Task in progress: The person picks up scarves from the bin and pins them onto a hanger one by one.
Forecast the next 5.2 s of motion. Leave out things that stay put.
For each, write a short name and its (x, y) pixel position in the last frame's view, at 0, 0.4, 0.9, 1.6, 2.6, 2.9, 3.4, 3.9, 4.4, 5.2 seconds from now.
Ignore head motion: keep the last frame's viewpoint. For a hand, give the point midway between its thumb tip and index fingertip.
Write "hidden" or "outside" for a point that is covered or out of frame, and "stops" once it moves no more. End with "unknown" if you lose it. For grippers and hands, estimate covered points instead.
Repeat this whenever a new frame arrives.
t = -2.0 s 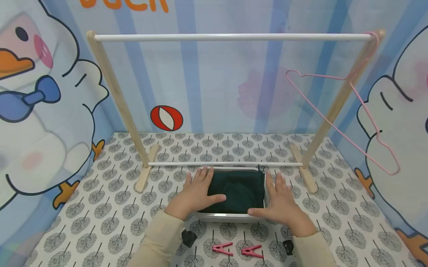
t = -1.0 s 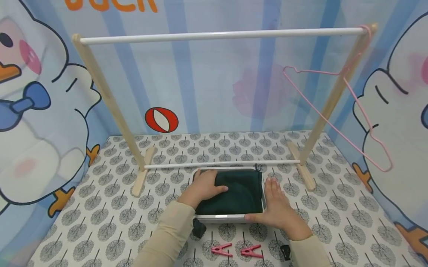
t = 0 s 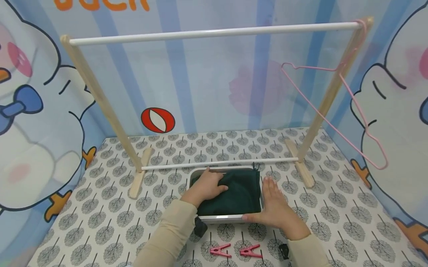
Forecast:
dark green scarf: (230, 192) (230, 192) (229, 191) (229, 185) (229, 174) (229, 169) (228, 162) (224, 163) (219, 164) (218, 167)
left hand: (225, 178) (227, 177) (226, 173) (223, 166) (219, 151) (217, 145) (212, 136) (208, 134) (203, 137) (202, 138)

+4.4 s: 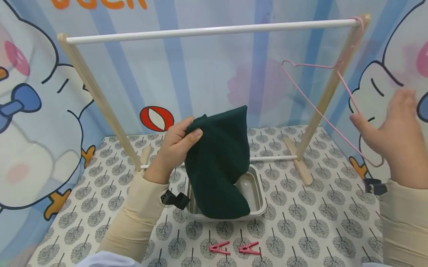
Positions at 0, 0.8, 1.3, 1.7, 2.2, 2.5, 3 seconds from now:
dark green scarf: (217, 162) (216, 165) (218, 165) (217, 164) (217, 161) (218, 156) (215, 146)
pink wire hanger: (336, 69) (334, 67) (352, 48) (335, 58) (270, 114) (249, 131) (243, 152)
left hand: (201, 135) (200, 136) (202, 136) (201, 135) (200, 129) (202, 122) (192, 107)
right hand: (367, 105) (349, 132) (368, 124) (356, 138) (301, 166) (281, 178) (266, 190)

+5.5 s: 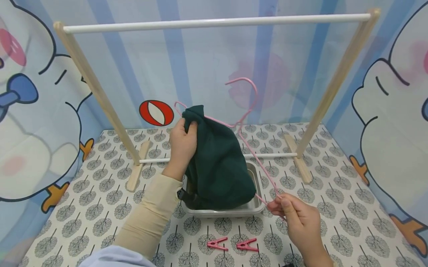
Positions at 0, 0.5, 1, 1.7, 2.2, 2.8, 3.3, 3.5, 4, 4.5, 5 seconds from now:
dark green scarf: (217, 162) (218, 164) (217, 169) (217, 169) (216, 171) (210, 176) (209, 176) (210, 176) (204, 167) stops
pink wire hanger: (238, 127) (232, 130) (226, 132) (237, 131) (238, 133) (226, 143) (224, 141) (228, 138) (227, 136) (222, 138) (216, 140)
left hand: (197, 125) (200, 132) (201, 129) (188, 143) (188, 149) (185, 138) (180, 138) (178, 135) (234, 183) (233, 183) (233, 170)

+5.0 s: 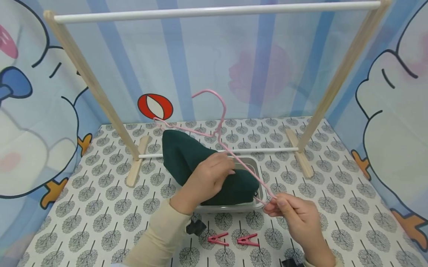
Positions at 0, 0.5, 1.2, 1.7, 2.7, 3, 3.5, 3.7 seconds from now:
dark green scarf: (202, 165) (204, 168) (205, 165) (206, 164) (228, 162) (232, 158) (241, 158) (248, 161)
pink wire hanger: (217, 136) (213, 137) (221, 123) (221, 121) (230, 93) (245, 79) (257, 72) (258, 77)
left hand: (234, 166) (234, 155) (244, 178) (247, 176) (180, 141) (180, 144) (164, 133) (148, 118)
right hand: (267, 195) (266, 195) (271, 184) (270, 184) (293, 149) (306, 140) (322, 134) (331, 132)

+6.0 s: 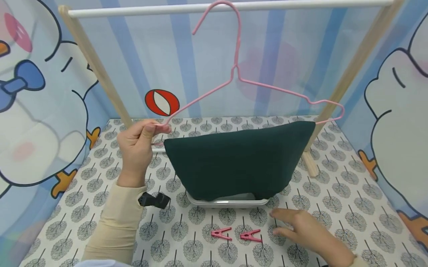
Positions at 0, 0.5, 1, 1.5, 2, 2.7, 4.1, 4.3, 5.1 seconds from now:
dark green scarf: (239, 163) (238, 160) (240, 160) (245, 161) (248, 161) (264, 161) (268, 163) (268, 169) (259, 145)
pink wire hanger: (235, 76) (233, 74) (236, 74) (245, 77) (254, 82) (271, 86) (281, 83) (286, 90) (251, 63)
pink clothespin: (251, 236) (251, 236) (251, 236) (252, 215) (226, 166) (202, 159) (202, 149) (203, 152) (198, 139)
left hand: (165, 125) (164, 125) (166, 126) (172, 129) (179, 130) (186, 132) (187, 133) (189, 135) (184, 123)
right hand: (266, 215) (253, 226) (253, 229) (246, 208) (228, 162) (205, 158) (204, 143) (205, 142) (201, 139)

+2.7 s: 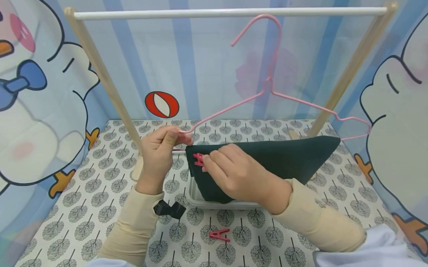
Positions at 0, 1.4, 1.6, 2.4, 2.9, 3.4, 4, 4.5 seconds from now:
dark green scarf: (261, 162) (265, 164) (265, 170) (256, 146) (246, 146) stops
pink wire hanger: (268, 89) (278, 86) (282, 93) (250, 67) (240, 63) (239, 57) (237, 55) (236, 58)
pink clothespin: (200, 159) (201, 150) (202, 153) (197, 140) (189, 138) (186, 138) (183, 138) (183, 140)
left hand: (185, 133) (187, 134) (188, 135) (183, 124) (177, 121) (172, 121) (168, 122) (168, 123)
right hand: (203, 158) (202, 144) (203, 143) (199, 140) (213, 206) (220, 227) (222, 231) (223, 227)

